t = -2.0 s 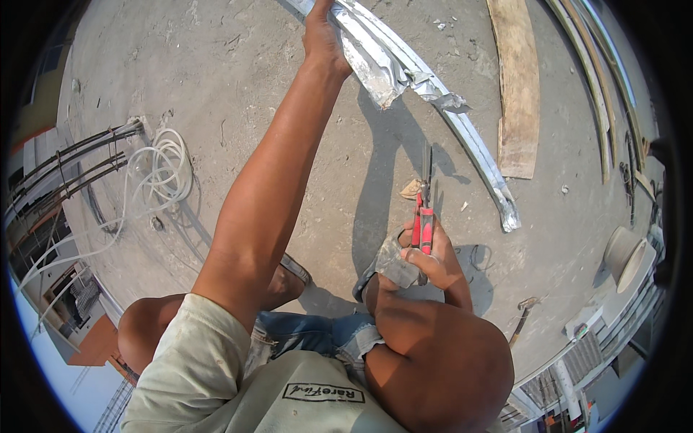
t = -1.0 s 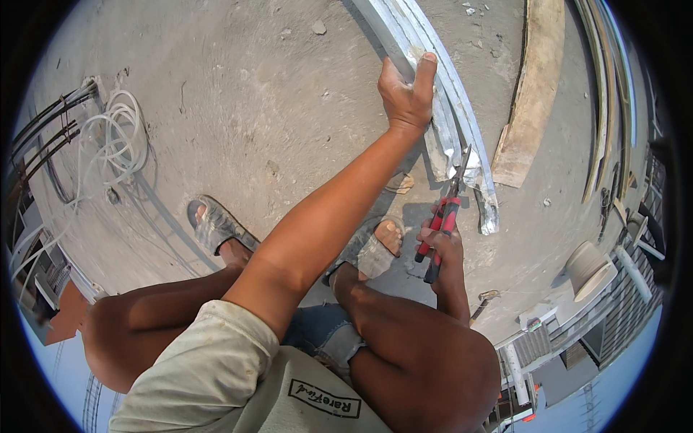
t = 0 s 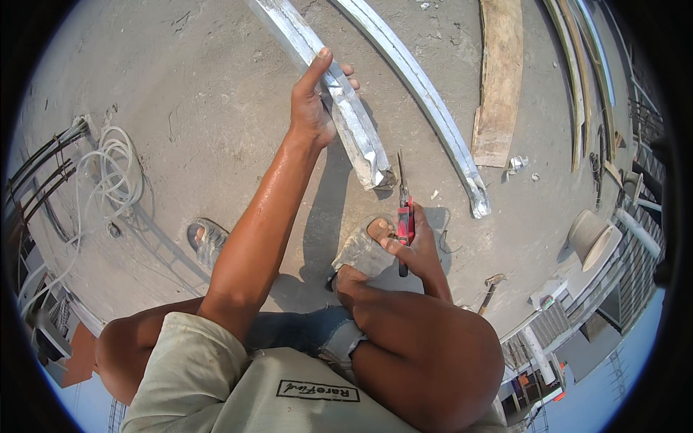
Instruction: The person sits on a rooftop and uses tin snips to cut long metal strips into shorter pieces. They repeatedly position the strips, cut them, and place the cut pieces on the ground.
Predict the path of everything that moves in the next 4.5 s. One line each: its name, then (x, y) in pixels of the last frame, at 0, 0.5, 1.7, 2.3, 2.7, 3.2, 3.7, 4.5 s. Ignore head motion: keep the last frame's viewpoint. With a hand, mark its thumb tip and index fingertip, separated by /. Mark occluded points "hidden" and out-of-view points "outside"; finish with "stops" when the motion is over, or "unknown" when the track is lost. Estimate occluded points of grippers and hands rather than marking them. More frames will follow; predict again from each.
red-handled tin snips: (405, 214) (381, 205) (382, 202) (401, 229) (386, 238) (381, 229) (370, 222) (360, 215)
long silver metal channel strip: (330, 81) (338, 63) (302, 67) (294, 79) (293, 84) (292, 84) (287, 90) (281, 87)
left hand: (323, 54)/(339, 63) (312, 49)/(337, 48) (263, 52)/(326, 50) (248, 52)/(322, 50) (250, 55)/(320, 53) (248, 59)/(319, 53) (220, 81)/(291, 71) (228, 66)/(285, 74)
right hand: (385, 244)/(404, 204) (371, 237)/(394, 197) (372, 234)/(398, 194) (399, 278)/(392, 226) (391, 285)/(377, 232) (385, 278)/(371, 226) (378, 280)/(355, 223) (356, 258)/(356, 218)

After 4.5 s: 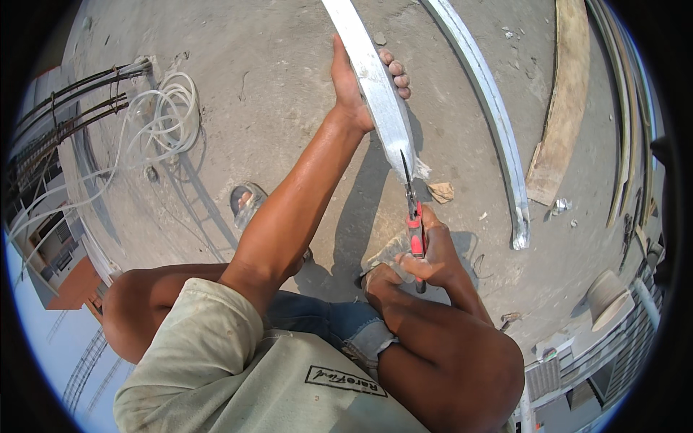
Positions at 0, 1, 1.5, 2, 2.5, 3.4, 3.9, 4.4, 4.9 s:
red-handled tin snips: (415, 216) (428, 184) (431, 174) (423, 201) (455, 194) (411, 201) (430, 201) (452, 193) (443, 202)
long silver metal channel strip: (371, 74) (387, 66) (387, 66) (372, 69) (385, 42) (356, 67) (363, 65) (420, 56) (390, 67)
left hand: (321, 41)/(378, 63) (448, 189)/(446, 196) (451, 174)/(446, 186) (343, 77)/(396, 92) (384, 53)/(419, 86) (336, 71)/(384, 94) (343, 65)/(394, 92) (390, 47)/(433, 72) (354, 53)/(413, 81)
right hand: (401, 257)/(408, 219) (414, 245)/(436, 211) (422, 220)/(431, 209) (416, 253)/(419, 246) (446, 244)/(451, 238) (421, 252)/(409, 239) (448, 256)/(438, 230) (420, 232)/(470, 182) (446, 264)/(433, 226)

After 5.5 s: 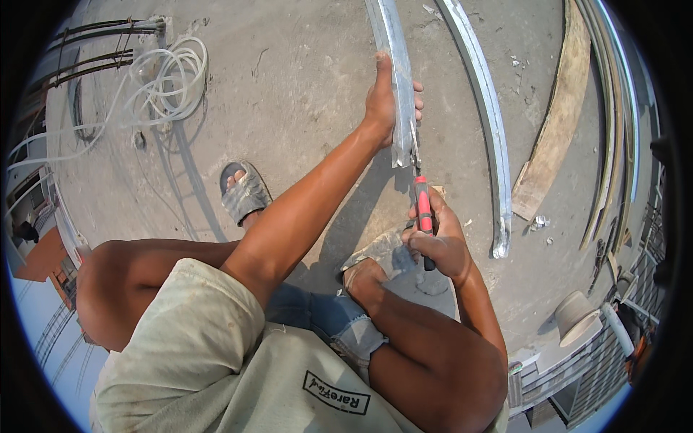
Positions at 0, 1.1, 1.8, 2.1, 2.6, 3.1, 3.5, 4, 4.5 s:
red-handled tin snips: (421, 193) (432, 205) (444, 184) (440, 184) (434, 199) (424, 220) (435, 219) (434, 227) (435, 221)
long silver metal channel strip: (398, 65) (399, 64) (367, 69) (366, 72) (371, 68) (382, 66) (409, 65) (435, 55) (432, 14)
left hand: (376, 54)/(416, 91) (380, 58)/(412, 92) (336, 58)/(395, 89) (338, 63)/(394, 92) (348, 65)/(395, 101) (363, 64)/(402, 99) (422, 71)/(429, 100) (445, 84)/(423, 93) (392, 33)/(394, 48)
right hand: (411, 238)/(418, 188) (424, 251)/(421, 225) (495, 209)/(436, 200) (491, 210)/(435, 201) (469, 242)/(428, 212) (421, 259)/(412, 234) (426, 256)/(424, 214) (419, 261)/(458, 227) (414, 247)/(451, 225)

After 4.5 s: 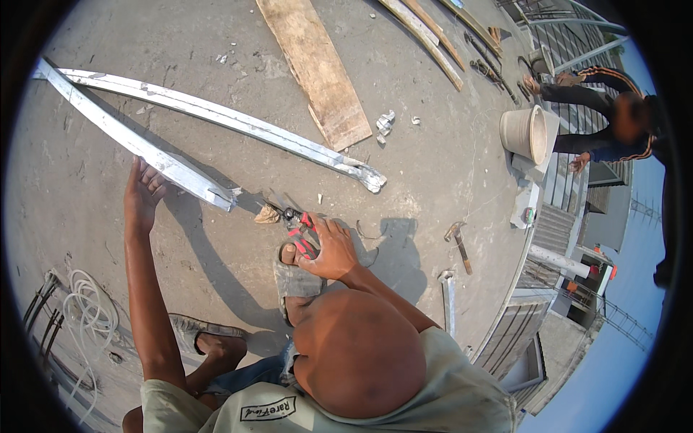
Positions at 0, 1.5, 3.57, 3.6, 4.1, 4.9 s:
red-handled tin snips: (298, 225) (294, 224) (284, 223) stops
left hand: (136, 159)/(151, 161) (119, 177)/(133, 175) (126, 199)/(134, 200) (127, 198)/(135, 200) (137, 198)/(147, 200) (140, 197)/(150, 199)
right hand: (303, 258)/(314, 213) (300, 256)/(312, 214) (287, 249)/(307, 212) stops

